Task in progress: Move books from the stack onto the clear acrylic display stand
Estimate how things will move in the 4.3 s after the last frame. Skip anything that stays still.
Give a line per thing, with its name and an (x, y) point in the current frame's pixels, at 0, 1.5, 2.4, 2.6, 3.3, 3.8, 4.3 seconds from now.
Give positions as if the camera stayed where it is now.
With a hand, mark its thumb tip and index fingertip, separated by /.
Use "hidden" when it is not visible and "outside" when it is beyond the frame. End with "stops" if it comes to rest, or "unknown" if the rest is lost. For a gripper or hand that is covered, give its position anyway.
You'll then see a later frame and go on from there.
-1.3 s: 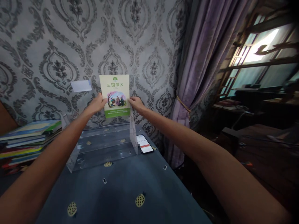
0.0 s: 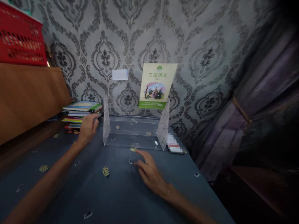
blue fairy tale book: (82, 106) hidden (72, 142) (72, 152) (96, 172) (123, 192) (126, 191)
right hand: (141, 166)/(134, 167) (131, 175)/(125, 179) (131, 176)/(125, 179) (131, 176)/(125, 180) (131, 172)/(125, 172) (136, 173)/(130, 169) (126, 194)/(121, 175)

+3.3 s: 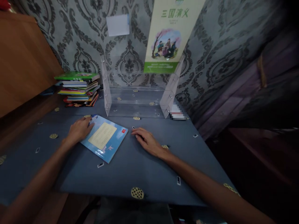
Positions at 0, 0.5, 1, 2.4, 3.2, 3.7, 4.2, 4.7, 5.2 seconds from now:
blue fairy tale book: (104, 137) (130, 149) (133, 147) (139, 142) (140, 131) (130, 146) (127, 149) (127, 148) (129, 147)
left hand: (93, 122)/(91, 118) (114, 132)/(112, 132) (117, 136)/(126, 131) (127, 156)/(131, 153) (116, 118)/(119, 123) (124, 127)/(121, 131) (124, 130)/(126, 126) (124, 130)/(127, 127) (129, 129)/(131, 128)
right hand: (136, 135)/(130, 135) (140, 136)/(135, 133) (132, 151)/(126, 138) (157, 146)/(146, 141) (153, 138)/(147, 138) (143, 150)/(139, 155) (133, 129)/(129, 128) (140, 128)/(132, 124) (153, 135)/(145, 131)

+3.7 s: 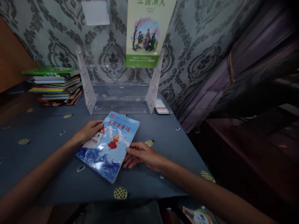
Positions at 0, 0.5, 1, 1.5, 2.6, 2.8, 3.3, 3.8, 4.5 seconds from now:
blue fairy tale book: (110, 144) (108, 148) (109, 147) (110, 146) (101, 140) (101, 140) (101, 140) (105, 142) (109, 140)
left hand: (107, 125)/(104, 129) (108, 128)/(111, 124) (108, 129)/(112, 125) (113, 127)/(116, 125) (128, 137)/(127, 133) (128, 136)/(126, 133) (128, 136)/(127, 132) (101, 132)/(103, 126) (105, 143)/(106, 137)
right hand: (124, 147)/(123, 153) (117, 127)/(113, 126) (125, 124)/(117, 121) (138, 131)/(130, 127) (143, 131)/(133, 124) (143, 132)/(133, 121) (143, 132)/(133, 122) (136, 139)/(129, 136) (130, 124)/(124, 119)

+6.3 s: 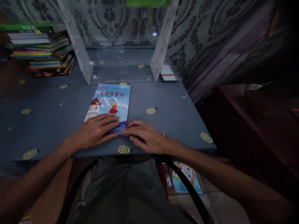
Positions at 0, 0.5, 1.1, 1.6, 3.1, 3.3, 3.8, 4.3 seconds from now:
left hand: (115, 133)/(120, 124) (91, 115)/(96, 112) (93, 119)/(97, 113) (93, 120)/(96, 112) (131, 100)/(134, 93) (131, 104)/(134, 95) (124, 131)/(128, 110) (105, 104)/(104, 94)
right hand: (131, 135)/(119, 132) (126, 136)/(119, 136) (103, 162)/(96, 139) (111, 116)/(107, 103) (138, 74)/(130, 78) (132, 80)/(127, 85) (129, 90)/(125, 88) (109, 139)/(111, 114)

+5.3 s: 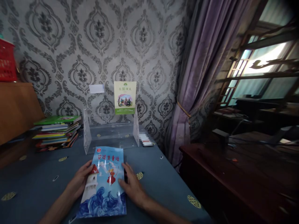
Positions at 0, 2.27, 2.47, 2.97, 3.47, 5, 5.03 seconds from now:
blue fairy tale book: (106, 179) (111, 156) (113, 154) (115, 142) (117, 123) (121, 129) (122, 124)
left hand: (97, 166)/(96, 159) (109, 162)/(104, 164) (110, 159)/(104, 160) (113, 148)/(107, 149) (116, 127)/(110, 131) (110, 130)/(110, 127) (110, 125)/(110, 122)
right hand: (117, 181)/(119, 164) (129, 157)/(127, 154) (130, 156)/(128, 155) (130, 146)/(128, 145) (131, 127)/(130, 126) (133, 128)/(132, 126) (134, 124)/(132, 122)

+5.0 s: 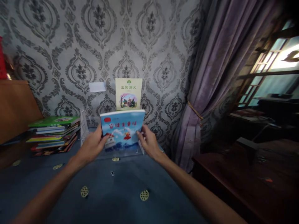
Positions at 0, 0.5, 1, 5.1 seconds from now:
blue fairy tale book: (123, 131) (127, 81) (128, 88) (128, 98)
left hand: (109, 133)/(108, 128) (111, 88)/(107, 74) (113, 94)/(111, 83) (119, 101)/(117, 96)
right hand: (138, 131)/(136, 128) (139, 87)/(139, 80) (139, 90)/(139, 86) (140, 97)/(138, 98)

